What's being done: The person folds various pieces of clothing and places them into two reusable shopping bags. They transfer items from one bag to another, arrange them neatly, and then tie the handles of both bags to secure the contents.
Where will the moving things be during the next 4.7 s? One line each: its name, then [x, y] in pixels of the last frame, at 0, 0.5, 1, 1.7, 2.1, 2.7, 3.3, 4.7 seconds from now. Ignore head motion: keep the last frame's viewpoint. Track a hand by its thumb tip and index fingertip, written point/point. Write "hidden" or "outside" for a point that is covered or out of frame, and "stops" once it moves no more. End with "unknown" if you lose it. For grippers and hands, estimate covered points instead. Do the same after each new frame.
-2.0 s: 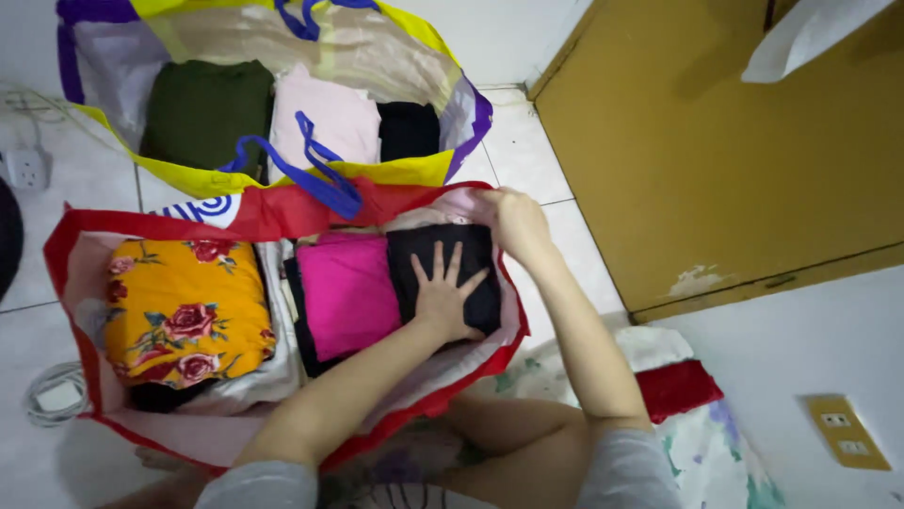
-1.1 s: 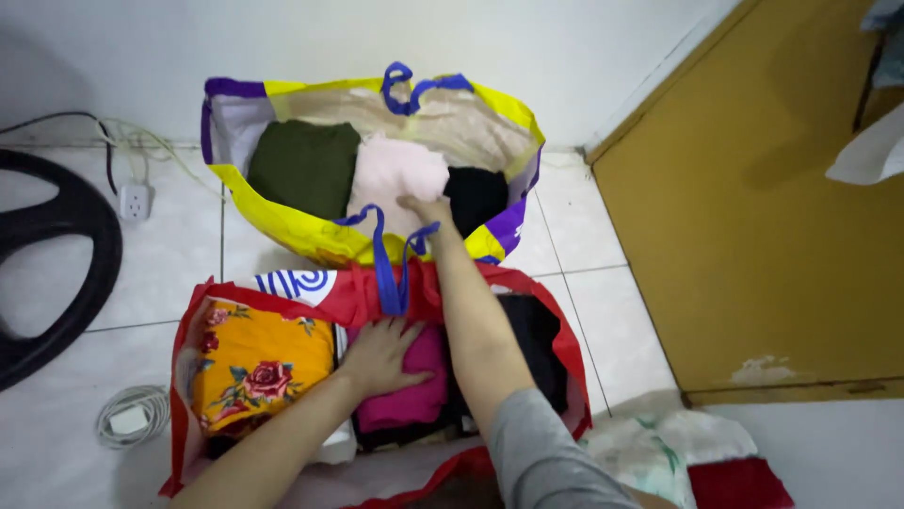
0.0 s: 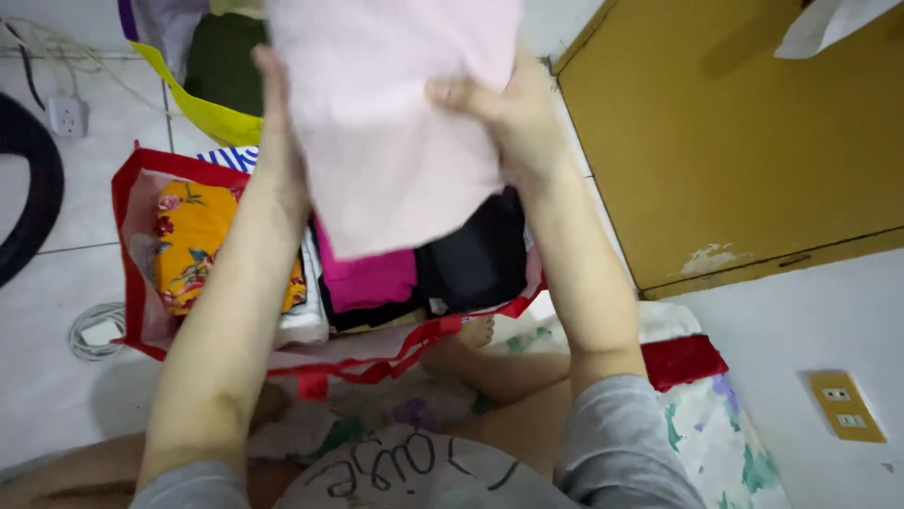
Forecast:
light pink folded garment: [393, 113] [362, 253] [362, 254] [347, 257] [357, 255] [368, 293] stops
white folded garment: [352, 70] [352, 70] [352, 70] [352, 70] [352, 70] [352, 70] [348, 94] [346, 99]
red shopping bag: [325, 276] [325, 276] [325, 276] [321, 253] [329, 266] stops
yellow and purple shopping bag: [205, 71] [205, 71] [205, 71] [205, 71] [205, 71] [327, 51] [317, 61] [325, 65]
left hand: [264, 59]/[351, 46] [326, 255]/[331, 239] [309, 168]/[326, 132] [303, 185]/[291, 166] [344, 173]/[367, 113] [350, 132]/[342, 104] [334, 216]/[312, 201] [335, 210]/[315, 190]
right hand: [445, 95]/[446, 29] [395, 247]/[408, 208] [374, 316]/[353, 226] [356, 287]/[355, 214] [370, 312]/[318, 250] [395, 144]/[395, 131] [364, 126]/[385, 128] [369, 111]/[384, 110]

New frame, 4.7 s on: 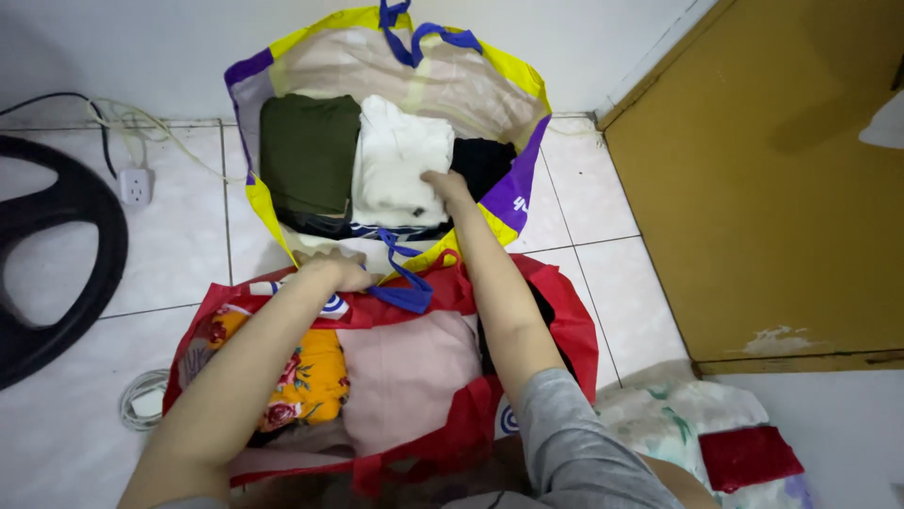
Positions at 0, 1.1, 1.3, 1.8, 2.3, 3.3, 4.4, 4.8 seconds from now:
white folded garment: [401, 167] [409, 137] [445, 146] [395, 307] [293, 409] [309, 391] stops
navy and white striped garment: [395, 232] [395, 232] [395, 232] [395, 232] [395, 232] [395, 232] [416, 158] [441, 134]
red shopping bag: [384, 375] [384, 375] [384, 375] [416, 381] stops
yellow and purple shopping bag: [388, 148] [388, 165] [415, 137] stops
left hand: [383, 278]/[363, 254] [382, 253]/[362, 223] [336, 321]/[339, 238] [263, 213]/[254, 209] [235, 311]/[174, 292] [232, 427]/[205, 416] [327, 448]/[340, 409] [353, 322]/[361, 285]
right hand: [420, 175]/[434, 171] [434, 112]/[434, 89] [493, 97]/[489, 57] [442, 232]/[427, 187] [299, 462]/[269, 373] [342, 170]/[318, 158] [439, 156]/[426, 133] [483, 112]/[470, 102]

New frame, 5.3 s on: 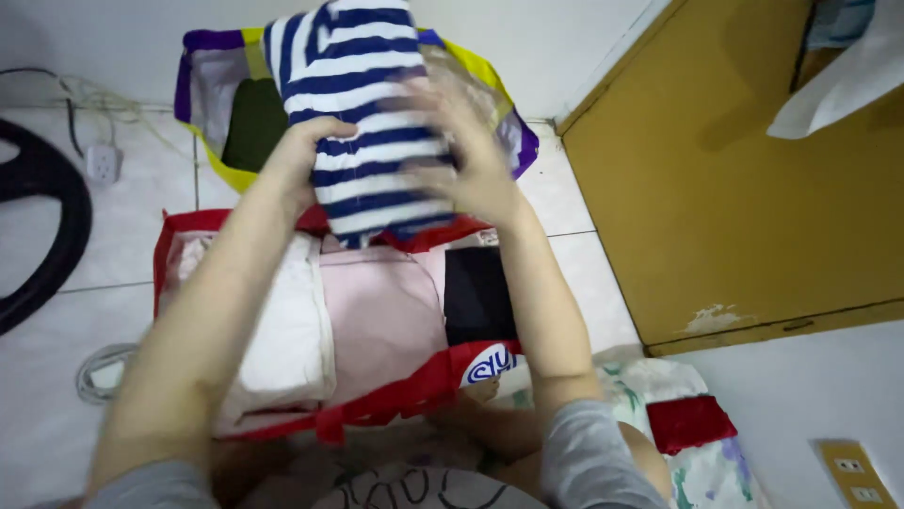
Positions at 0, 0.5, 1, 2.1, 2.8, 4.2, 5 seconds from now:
navy and white striped garment: [360, 120] [282, 305] [277, 318] [287, 340] [247, 331] stops
dark navy folded garment: hidden [386, 157] [386, 157] [386, 157] [382, 154] [391, 321] [378, 332]
red shopping bag: [353, 322] [353, 322] [379, 314] [361, 327] [361, 327] [345, 313] [324, 326]
left hand: [345, 122]/[364, 115] [232, 320]/[207, 265] [208, 268]/[194, 219] [325, 228]/[320, 209] [389, 337]/[400, 282] [350, 173]/[335, 173] [382, 224]/[378, 217]
right hand: [412, 166]/[418, 103] [327, 295]/[321, 276] [315, 299]/[324, 239] [318, 396]/[270, 335] [386, 181]/[419, 168] [445, 322]/[438, 306] [365, 388]/[330, 299]

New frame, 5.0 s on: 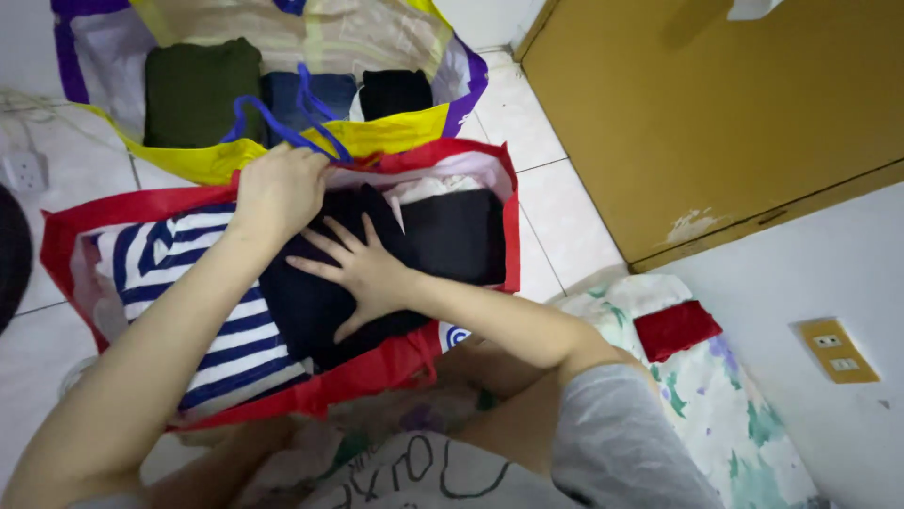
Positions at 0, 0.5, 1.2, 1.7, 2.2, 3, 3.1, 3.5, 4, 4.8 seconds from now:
dark navy folded garment: [339, 280] [360, 284] stops
black folded garment: [395, 93] [395, 93] [395, 93] [397, 106] [404, 95] [421, 29] [434, 65] [434, 228] [457, 257] [471, 229]
red shopping bag: [290, 283] [294, 295] [294, 295] [294, 295] [294, 295] [294, 295] [294, 295] [294, 295] [299, 314] [308, 290]
left hand: [327, 169]/[323, 163] [356, 327]/[373, 234] [428, 285]/[423, 219] [402, 294]/[410, 238] [406, 298]/[414, 245] [379, 223]/[384, 194] [353, 183]/[373, 166] [433, 216]/[452, 209] [446, 265]/[419, 230] [495, 304]/[505, 241]
right hand: [339, 337]/[287, 255] [470, 266]/[483, 221] [402, 71]/[413, 62] [379, 127]/[407, 106] [406, 114]/[423, 96] [488, 28]/outside [495, 75]/[476, 43] [449, 267]/[445, 192] [518, 248]/[510, 192] [532, 234]/[514, 192]

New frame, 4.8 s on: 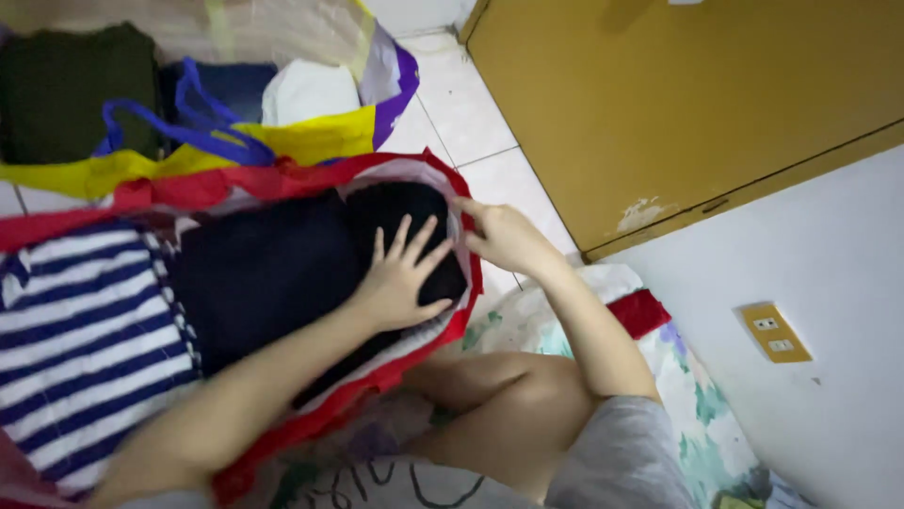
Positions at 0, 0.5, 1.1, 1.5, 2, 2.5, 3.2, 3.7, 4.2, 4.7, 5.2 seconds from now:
black folded garment: [403, 240] [360, 358] stops
red shopping bag: [233, 318] [224, 319] [220, 315] [199, 364] [228, 329] [250, 315] [253, 327] [235, 320] [241, 304] [225, 322] [234, 313]
left hand: [442, 310]/[446, 245] [300, 365]/[324, 270] [252, 202]/[216, 199] [262, 238]/[245, 245] [185, 214]/[222, 230] [282, 256]/[272, 208] [284, 206]/[300, 228] [307, 202]/[317, 217] [338, 203]/[344, 206] [245, 304]/[201, 285] [282, 305]/[280, 306]
right hand: [472, 237]/[451, 195] [412, 314]/[353, 224] [356, 397]/[331, 395] [351, 315]/[358, 297] [359, 242]/[329, 189] [297, 202]/[269, 188] [310, 254]/[299, 249] [302, 260]/[282, 238] [128, 361]/[129, 335] [338, 263]/[344, 273] [332, 218]/[297, 227]

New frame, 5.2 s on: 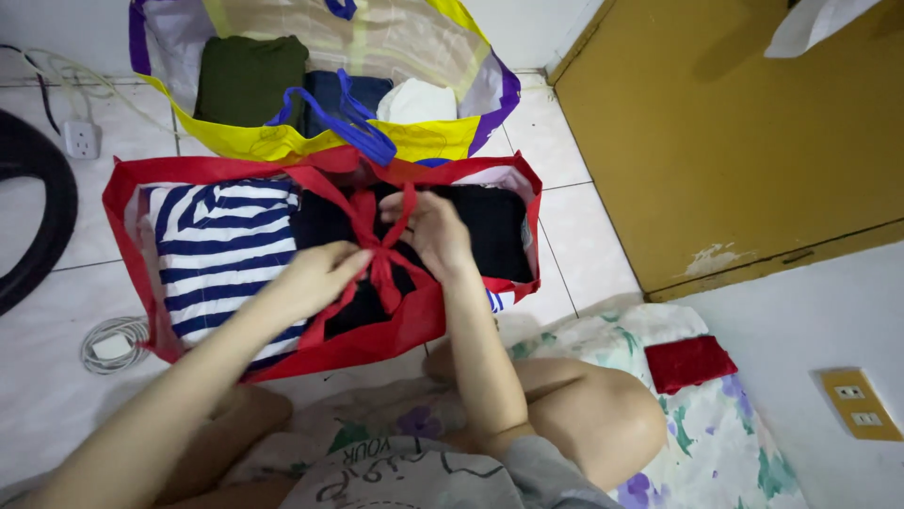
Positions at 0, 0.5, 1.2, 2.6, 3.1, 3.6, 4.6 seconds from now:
red shopping bag: [325, 262] [323, 260] [298, 269] [308, 255] [313, 254] [306, 252] [327, 260]
left hand: [365, 263]/[361, 266] [393, 299]/[402, 295] [405, 348]/[453, 344] [325, 184]/[319, 181] [322, 166]/[299, 168] [334, 207]/[291, 180] [246, 304]/[243, 297]
right hand: [422, 195]/[389, 199] [422, 170]/[418, 116] [392, 60]/[360, 69] [332, 135]/[302, 133] [346, 154]/[325, 157] [351, 136]/[325, 139] [431, 196]/[439, 187]

